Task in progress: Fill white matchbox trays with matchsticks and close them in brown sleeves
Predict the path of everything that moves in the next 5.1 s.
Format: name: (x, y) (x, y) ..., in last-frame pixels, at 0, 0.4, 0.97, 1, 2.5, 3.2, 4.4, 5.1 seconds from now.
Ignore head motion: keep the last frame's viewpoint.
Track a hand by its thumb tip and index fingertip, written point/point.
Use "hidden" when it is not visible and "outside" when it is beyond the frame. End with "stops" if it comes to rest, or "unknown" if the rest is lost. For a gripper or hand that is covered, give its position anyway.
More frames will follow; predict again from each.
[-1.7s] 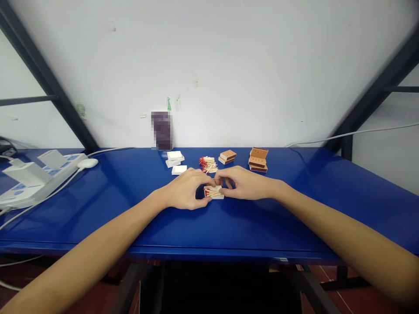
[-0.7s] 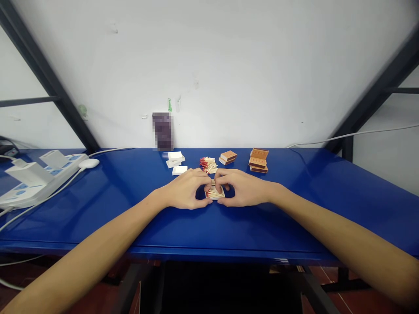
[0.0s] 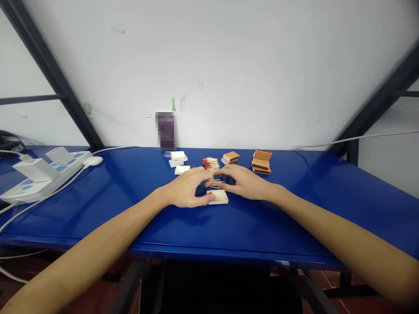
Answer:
left hand: (215, 199)/(206, 190) (210, 189)/(211, 188) (213, 207)/(207, 192) (213, 207)/(207, 192) (217, 202)/(213, 188) (217, 202)/(207, 191) (217, 201)/(209, 192) (216, 195)/(219, 184)
right hand: (218, 184)/(212, 177) (216, 189)/(212, 181) (218, 186)/(220, 187) (218, 186)/(220, 186) (217, 190)/(220, 192) (224, 186)/(222, 186) (226, 189)/(224, 191) (225, 178)/(227, 180)

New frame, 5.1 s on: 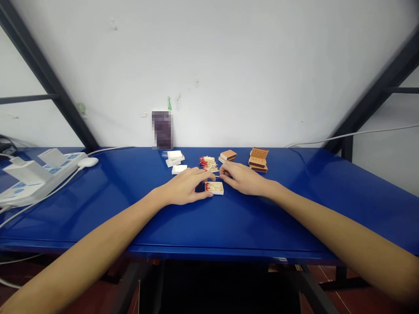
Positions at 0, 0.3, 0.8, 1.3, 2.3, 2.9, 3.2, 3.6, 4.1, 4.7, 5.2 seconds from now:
brown matchbox sleeve: (257, 161) (257, 161) (257, 161) (255, 161) (251, 161) (230, 185) (229, 186) (222, 188) (217, 187) (232, 151) (230, 152)
left hand: (214, 194)/(216, 183) (213, 194)/(206, 182) (213, 194)/(206, 183) (213, 194)/(212, 185) (210, 193)/(220, 191) (211, 193)/(219, 182) (212, 195)/(219, 185) (215, 197)/(223, 181) (213, 196)/(224, 178) (197, 170)/(206, 166) (198, 170)/(205, 167)
right hand: (222, 176)/(224, 179) (219, 180)/(222, 182) (217, 186)/(217, 186) (233, 164)/(232, 165) (254, 166)/(251, 159) (230, 195)/(223, 182) (228, 196)/(221, 183) (221, 197)/(216, 186) (216, 197)/(204, 181) (233, 155)/(229, 149) (233, 160)/(224, 153)

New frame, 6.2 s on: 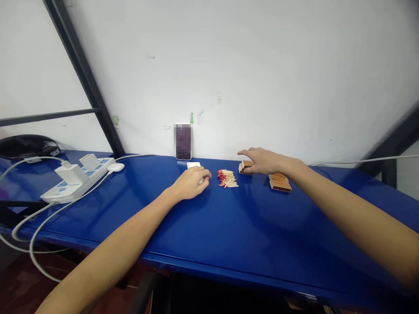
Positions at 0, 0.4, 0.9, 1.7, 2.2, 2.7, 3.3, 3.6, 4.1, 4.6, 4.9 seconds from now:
empty white matchbox tray: (202, 181) (220, 194) (226, 202) (226, 202) (226, 202) (226, 202) (226, 199) (232, 206) stops
left hand: (206, 178)/(211, 180) (231, 200)/(236, 199) (214, 183)/(218, 182) (221, 190)/(226, 186) (220, 190)/(226, 187) (226, 191)/(224, 191) (229, 204)/(233, 193) (231, 207)/(228, 201) (221, 190)/(224, 190) stops
right hand: (244, 170)/(237, 155) (235, 189)/(223, 181) (235, 188)/(227, 185) (235, 188)/(226, 181) (235, 187)/(226, 181) (235, 187)/(225, 183) (235, 187)/(227, 185) (235, 187)/(230, 186) (234, 188)/(231, 189) (235, 190)/(233, 192) (236, 190)/(234, 191)

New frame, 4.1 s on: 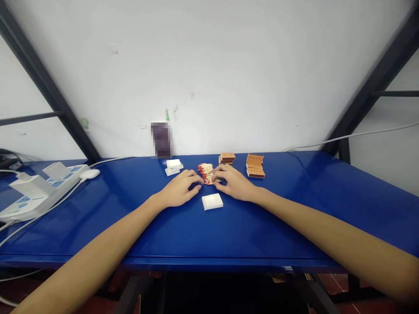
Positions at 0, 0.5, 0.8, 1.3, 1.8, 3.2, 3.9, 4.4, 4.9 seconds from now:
small bunch of red-tipped matchsticks: (208, 181) (209, 183) (211, 185) (210, 187) stops

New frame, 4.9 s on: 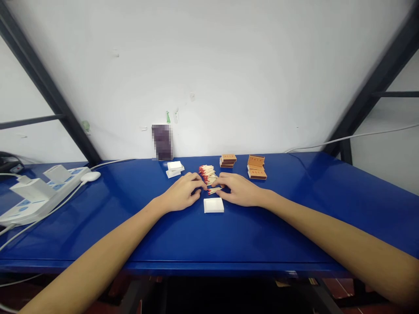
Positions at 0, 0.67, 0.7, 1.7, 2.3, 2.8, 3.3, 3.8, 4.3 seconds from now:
left hand: (200, 190)/(208, 191) (199, 191)/(208, 194) (199, 191)/(208, 194) (200, 188)/(203, 186) (200, 189)/(206, 187) (198, 189)/(206, 185) stops
right hand: (216, 190)/(212, 190) (216, 191)/(212, 192) (216, 191)/(212, 192) (222, 183)/(220, 185) (219, 182)/(215, 183) (220, 184)/(215, 185) stops

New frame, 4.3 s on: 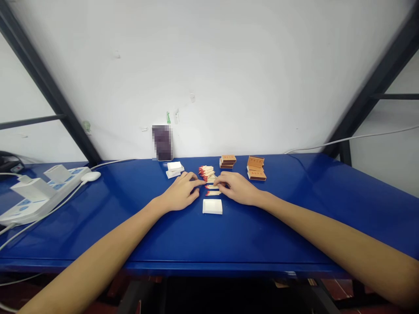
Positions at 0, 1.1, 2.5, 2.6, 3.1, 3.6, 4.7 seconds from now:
right hand: (220, 185)/(214, 188) (220, 183)/(214, 186) (221, 183)/(215, 184) (222, 182)/(218, 180) (221, 182)/(214, 183) stops

